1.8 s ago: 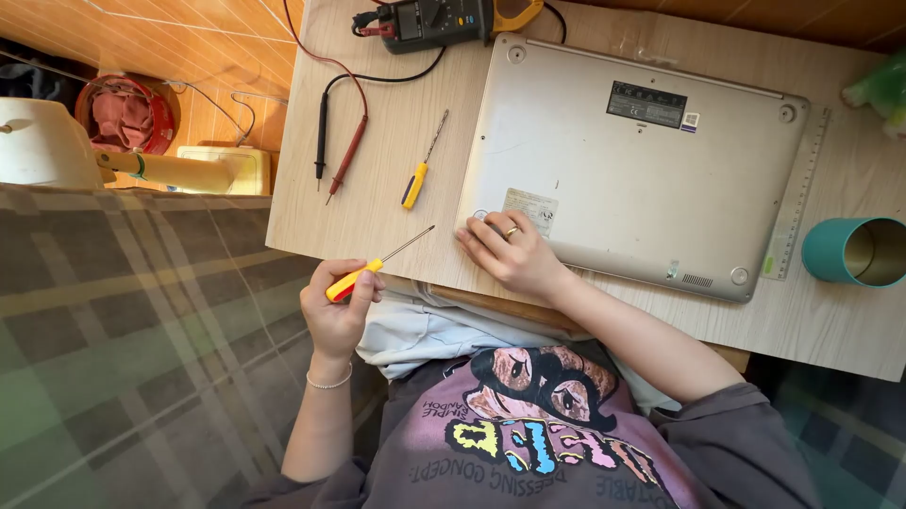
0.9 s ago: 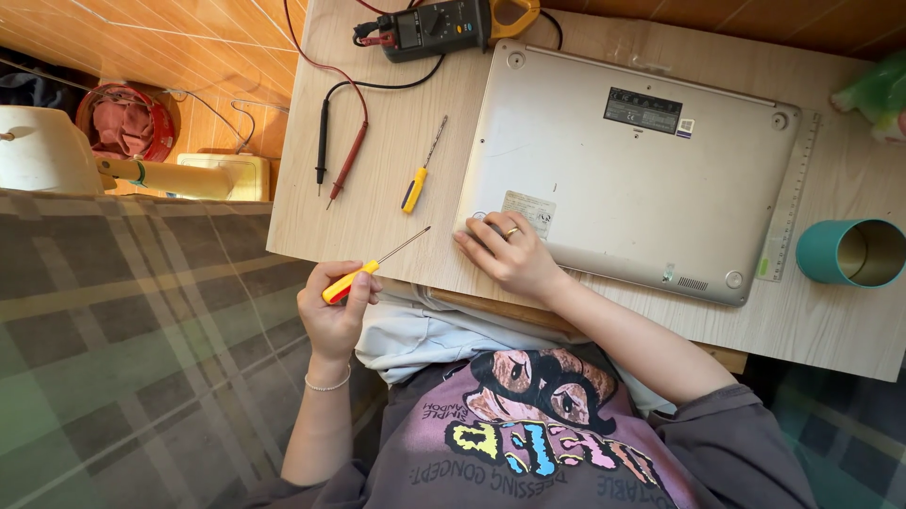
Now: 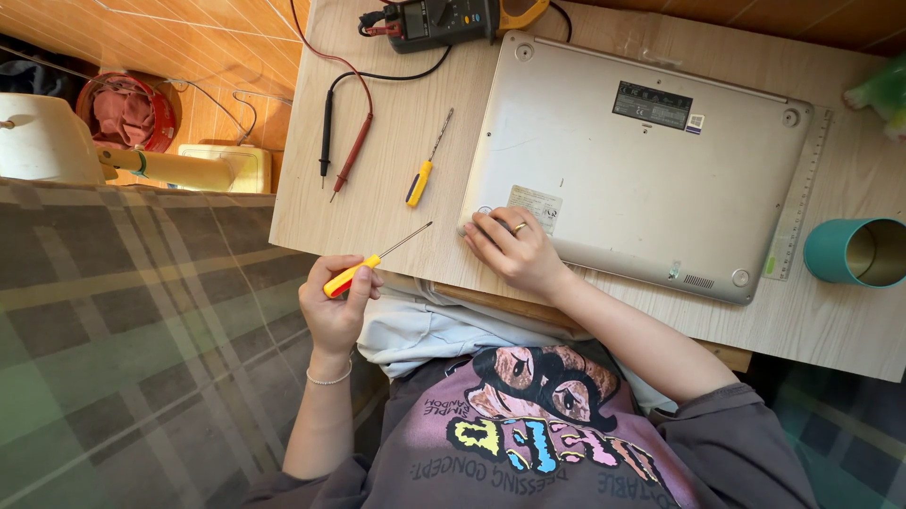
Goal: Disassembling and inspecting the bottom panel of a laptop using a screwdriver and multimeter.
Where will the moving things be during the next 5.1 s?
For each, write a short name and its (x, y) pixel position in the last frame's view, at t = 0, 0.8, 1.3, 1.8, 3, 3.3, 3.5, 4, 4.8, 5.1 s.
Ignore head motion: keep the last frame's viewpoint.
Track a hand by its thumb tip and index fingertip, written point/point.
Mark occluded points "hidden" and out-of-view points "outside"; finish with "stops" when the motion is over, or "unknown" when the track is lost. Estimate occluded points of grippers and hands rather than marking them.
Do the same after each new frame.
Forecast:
yellow and red screwdriver: (372, 262) (371, 262) (386, 271) (387, 267) (390, 265) (389, 267) (399, 264) (408, 260) (406, 259) (400, 257)
tiny dark screw: hidden (446, 236) (446, 236) (446, 236) (441, 231) (448, 228) (457, 228) stops
left hand: (366, 268)/(361, 262) (365, 268)/(360, 263) (378, 276)/(377, 272) (382, 271)/(378, 267) (384, 270)/(380, 266) (383, 273)/(378, 267) (393, 271)/(388, 264) (402, 268)/(396, 260) (399, 267)/(395, 260) (389, 258)/(390, 255)
right hand: (472, 237)/(471, 226) (471, 232)/(471, 224) (467, 280)/(456, 259) (450, 276)/(445, 245) (449, 276)/(446, 244) (468, 281)/(459, 265) (484, 265)/(476, 251) (490, 252)/(482, 241) (475, 242)/(466, 228) (476, 242)/(468, 228)

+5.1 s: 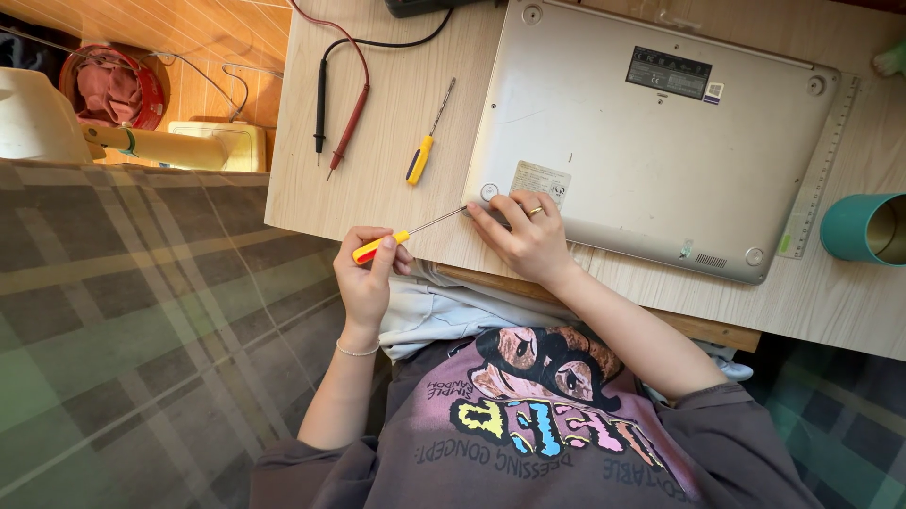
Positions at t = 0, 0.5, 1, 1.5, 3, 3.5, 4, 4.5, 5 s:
yellow and red screwdriver: (401, 238) (397, 234) (379, 230) (375, 231) (420, 222) hidden hidden hidden hidden
left hand: (389, 238)/(390, 235) (381, 231)/(386, 232) (362, 227)/(368, 229) (357, 228)/(364, 229) (418, 225)/(409, 223) (477, 216)/(463, 217) (476, 223)/(477, 206) (473, 217)/(472, 204) (480, 197)/(455, 195)
right hand: (480, 222)/(472, 206) (478, 221)/(469, 203) (490, 221)/(473, 198) (486, 215)/(475, 203) (494, 217)/(473, 197) (493, 219)/(486, 205) (499, 223)/(497, 210) (504, 218)/(501, 200) (496, 213)/(489, 190)

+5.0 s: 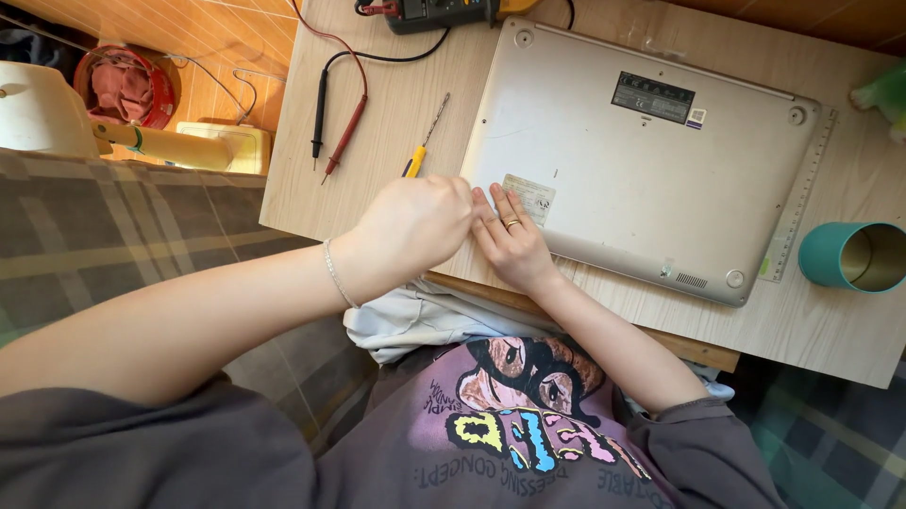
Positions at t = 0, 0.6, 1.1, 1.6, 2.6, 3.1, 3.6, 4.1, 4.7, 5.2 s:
left hand: (467, 215)/(444, 213) (457, 231)/(466, 213) (444, 224)/(442, 217) (459, 235)/(469, 220) (444, 224)/(441, 220) (474, 209)/(433, 220) (438, 237)/(442, 218) (414, 218)/(407, 236) (438, 219)/(428, 218) (431, 231)/(437, 222)

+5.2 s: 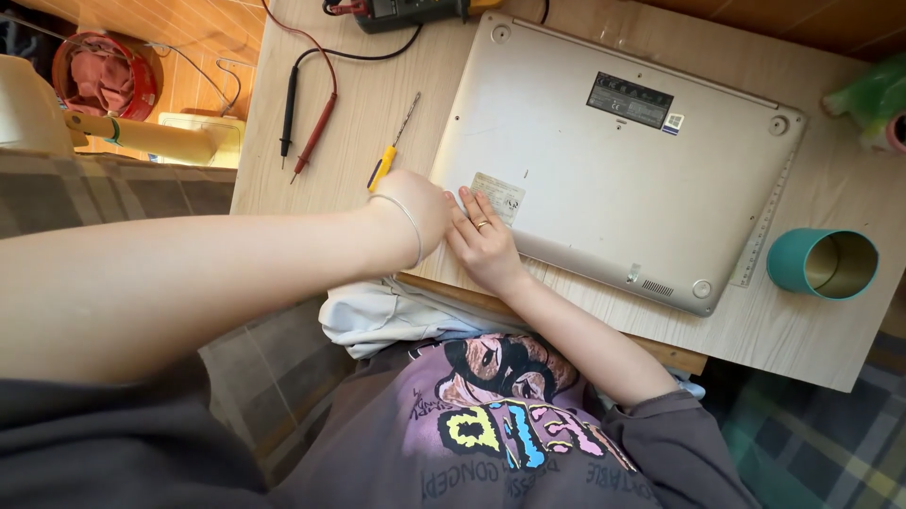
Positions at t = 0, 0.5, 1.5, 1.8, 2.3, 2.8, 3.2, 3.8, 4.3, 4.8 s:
yellow and red screwdriver: hidden (414, 156) (412, 209) (403, 220) (382, 198) (505, 188) (562, 280) (578, 285) (578, 266) (580, 263)
silver laptop: (612, 164) (612, 164) (599, 194) (592, 191) (594, 171) stops
small clear plastic screw tray: (643, 51) (643, 51) (643, 51) (643, 51) (662, 55) (669, 203) (651, 253) (653, 255) (661, 246) (667, 249)
left hand: (414, 234)/(420, 224) (397, 153)/(395, 153) (435, 201)/(430, 180) (428, 211)/(423, 194) (394, 213)/(388, 178) (488, 221)/(500, 164) (550, 298)/(555, 268) (567, 300)/(572, 280) (568, 278)/(573, 255) (569, 271)/(571, 253)
right hand: (455, 231)/(451, 214) (449, 242)/(450, 216) (680, 261)/(713, 246) (671, 149)/(719, 108) (648, 68)/(668, 43) (659, 219)/(690, 189) (639, 269)/(675, 240) (635, 269)/(673, 244) (644, 263)/(679, 235) (642, 268)/(680, 240)

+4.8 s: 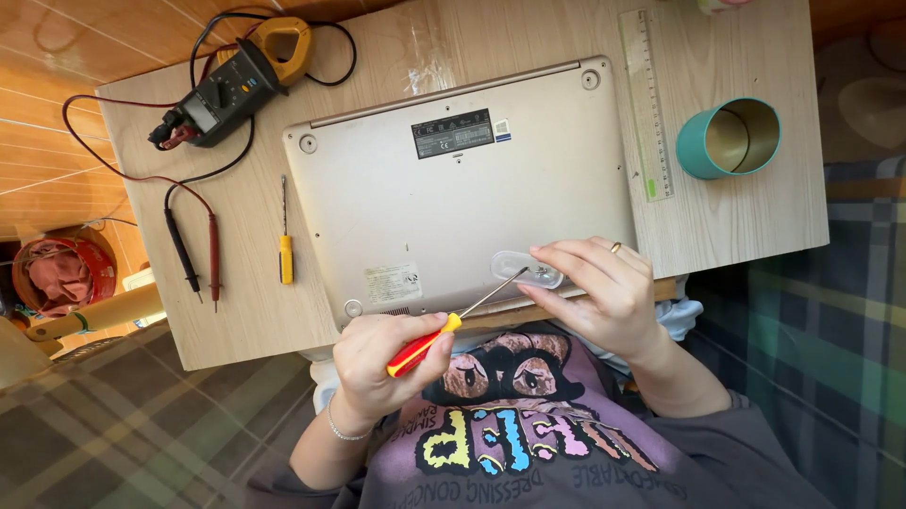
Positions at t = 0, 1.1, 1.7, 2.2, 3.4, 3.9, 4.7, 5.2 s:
yellow and red screwdriver: (453, 322) (391, 285) (540, 73) (537, 64) (529, 55) (569, 31) hidden hidden
small clear plastic screw tray: (527, 269) (472, 42) (439, 41) stops
tiny dark screw: (525, 269) (481, 221) (613, 54) (606, 49) hidden hidden hidden hidden
left hand: (449, 333)/(439, 320) (380, 295)/(371, 279) (532, 63)/(530, 74) (530, 55)/(529, 67) (519, 42)/(521, 54) (587, 13)/(558, 27) (628, 27)/(618, 25) (654, 33)/(654, 32)
right hand: (525, 285)/(540, 251) (482, 65)/(482, 11) (604, 94)/(610, 69) (604, 90)/(610, 64) (602, 97)/(600, 60) (601, 94)/(606, 59) (603, 96)/(606, 69) (597, 97)/(603, 87)

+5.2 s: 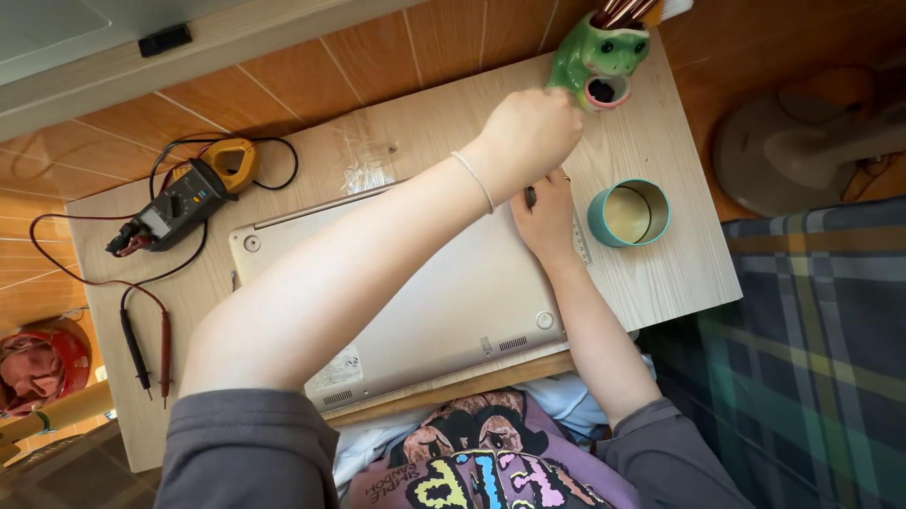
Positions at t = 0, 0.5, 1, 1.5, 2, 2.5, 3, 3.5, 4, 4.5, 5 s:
left hand: (549, 134)/(550, 133) (553, 134)/(560, 128) (553, 129)/(549, 135) (540, 125)/(538, 131) (547, 156)/(540, 159) (543, 122)/(547, 118) (541, 135)/(539, 135) (534, 157)/(533, 156) (542, 123)/(545, 121) (450, 167)/(442, 164) (277, 350)/(280, 344)
right hand: (516, 184)/(520, 176) (515, 186)/(517, 179) (519, 187)/(518, 179) (521, 186)/(520, 179) (520, 186)/(518, 180) (522, 182)/(521, 163) (520, 182)/(521, 175) (517, 180)/(519, 176) (522, 181)/(520, 174) (519, 182)/(513, 150) (461, 175)/(467, 139)

